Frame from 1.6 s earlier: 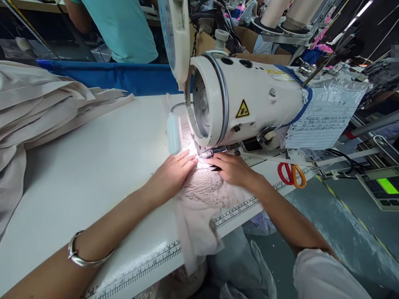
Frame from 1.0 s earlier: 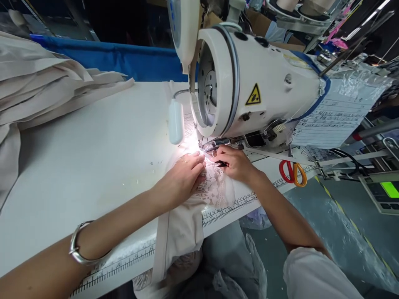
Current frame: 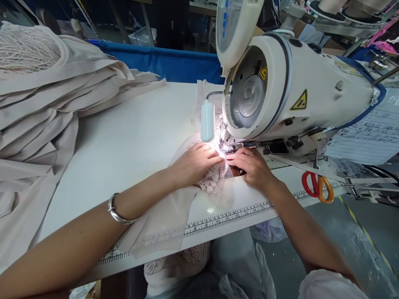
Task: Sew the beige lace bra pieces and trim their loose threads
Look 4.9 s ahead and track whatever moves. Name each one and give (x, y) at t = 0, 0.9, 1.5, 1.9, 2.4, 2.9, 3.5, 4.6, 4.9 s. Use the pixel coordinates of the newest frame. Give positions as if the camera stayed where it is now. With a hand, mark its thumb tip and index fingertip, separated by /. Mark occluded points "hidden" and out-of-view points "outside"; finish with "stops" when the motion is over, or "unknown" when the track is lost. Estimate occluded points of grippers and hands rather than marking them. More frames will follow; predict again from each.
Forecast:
beige lace bra: (203, 179) (201, 171) (198, 169) (197, 161) (193, 155) (190, 152) (183, 144) (178, 142) (192, 173)
black thread snips: (241, 172) (241, 173) (239, 173) (239, 174) (240, 174) (240, 173) (241, 169) (233, 178) (230, 181)
left hand: (210, 163)/(219, 164) (213, 164)/(216, 164) (214, 161)/(216, 161) (216, 166)/(220, 161) (217, 171)/(223, 171) (210, 163)/(222, 160) (203, 153)/(216, 151) (207, 148)/(207, 137) (171, 165)/(174, 174)
right hand: (235, 163)/(226, 164) (234, 164)/(224, 164) (238, 163)/(224, 164) (239, 163)/(225, 166) (238, 162)/(227, 165) (238, 163)/(228, 167) (240, 165)/(235, 165) (236, 139)/(235, 137) (223, 171)/(223, 173)

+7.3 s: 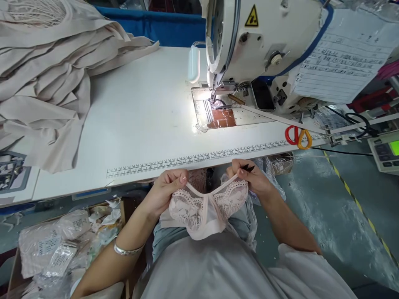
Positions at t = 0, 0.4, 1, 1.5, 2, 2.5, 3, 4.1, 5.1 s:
beige lace bra: (207, 208) (199, 209) (209, 207) (208, 210) (212, 224) (220, 196) (211, 192) (207, 191) (212, 204)
black thread snips: (247, 169) (238, 177) (248, 171) (247, 172) (246, 207) (233, 193) (222, 198) (253, 181) (231, 192)
left hand: (188, 177)/(174, 190) (186, 178)/(175, 190) (182, 177)/(173, 188) (184, 174)/(173, 187) (214, 169)/(203, 176) (218, 195)/(223, 190) (209, 189)/(208, 192) (190, 181)/(190, 183) (221, 201)/(219, 198)
right hand: (237, 170)/(241, 178) (223, 188)/(228, 189) (236, 171)/(241, 182) (235, 172)/(242, 184) (237, 223)/(237, 220) (219, 194)/(219, 199) (220, 186)/(217, 189) (238, 179)/(240, 183) (220, 193)/(223, 196)

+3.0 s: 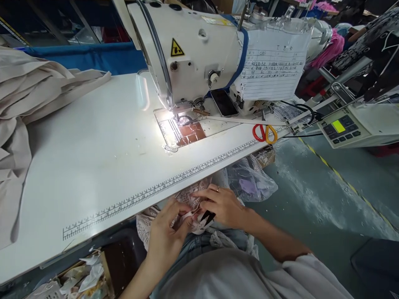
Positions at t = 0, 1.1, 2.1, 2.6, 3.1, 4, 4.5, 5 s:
beige lace bra: (193, 216) (187, 217) (194, 232) (197, 220) (196, 219) (195, 219) (196, 220) (199, 217)
black thread snips: (208, 218) (231, 191) (211, 211) (222, 201) (225, 198) (222, 190) (220, 187) (227, 182)
left hand: (190, 214)/(189, 218) (168, 211)/(167, 214) (202, 225)/(201, 222) (194, 215)/(191, 225) (190, 215)/(186, 225) (188, 216)/(187, 226) (186, 211)/(184, 222) (190, 208)/(185, 218)
right hand: (202, 205)/(201, 209) (216, 194)/(220, 197) (201, 216)/(203, 218) (208, 215)/(208, 210) (209, 201)/(208, 204) (208, 200)/(214, 199) (206, 195)/(210, 191) (212, 194)/(215, 195)

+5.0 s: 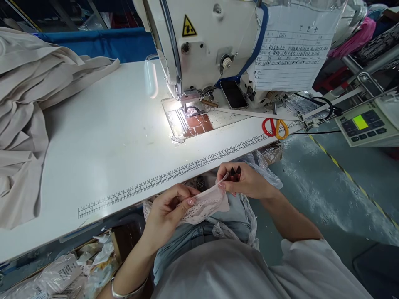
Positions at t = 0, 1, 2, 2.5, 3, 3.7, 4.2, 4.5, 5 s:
beige lace bra: (204, 206) (212, 199) stops
black thread snips: (234, 174) (225, 180) (228, 171) (215, 181) (218, 182) (217, 180) (223, 184) (221, 179) (215, 186)
left hand: (195, 197)/(190, 206) (211, 188)/(210, 197) (210, 184)/(212, 188) (210, 187)/(212, 190) (209, 187)/(212, 190) (209, 187)/(208, 188) (211, 188)/(209, 184) (208, 186)/(210, 187) (211, 190)/(212, 190)
right hand: (218, 185)/(221, 186) (211, 186)/(212, 188) (226, 167)/(225, 180) (210, 187)/(215, 184) (213, 182)/(217, 182) (213, 184)/(212, 182) (208, 188)/(215, 191) (216, 184)/(216, 185) (210, 191)/(215, 188)

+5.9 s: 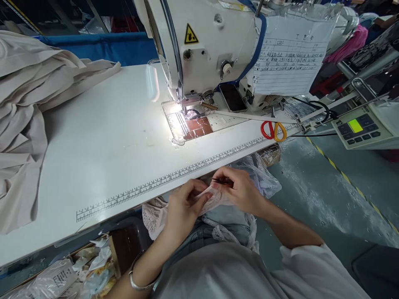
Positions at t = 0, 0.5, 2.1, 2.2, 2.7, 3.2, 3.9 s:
beige lace bra: (211, 199) (207, 203) (134, 225) (129, 227) (125, 223) (126, 220) (161, 251)
black thread snips: (221, 181) (272, 173) (185, 185) (181, 185) (165, 182) (171, 199) (224, 229)
left hand: (207, 193)/(205, 192) (181, 204)/(182, 203) (66, 231)/(79, 231) (66, 231)/(79, 231) (64, 218)/(68, 219) (66, 217)/(67, 220) (136, 261)/(127, 279)
right hand: (211, 183)/(218, 186) (255, 173)/(255, 175) (170, 189)/(172, 196) (169, 188)/(169, 195) (165, 183)/(165, 183) (172, 185)/(162, 187) (203, 203)/(201, 212)

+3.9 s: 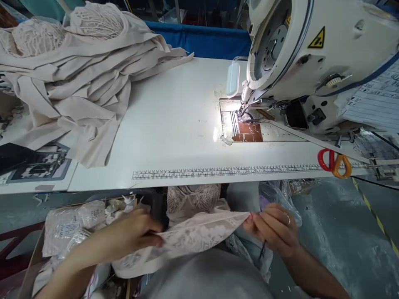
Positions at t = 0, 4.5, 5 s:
beige lace bra: (190, 237) (214, 157) (201, 157)
black thread snips: (262, 248) (222, 156) (189, 175)
right hand: (241, 210)/(238, 218) (206, 159)/(220, 168) (185, 178)/(198, 183)

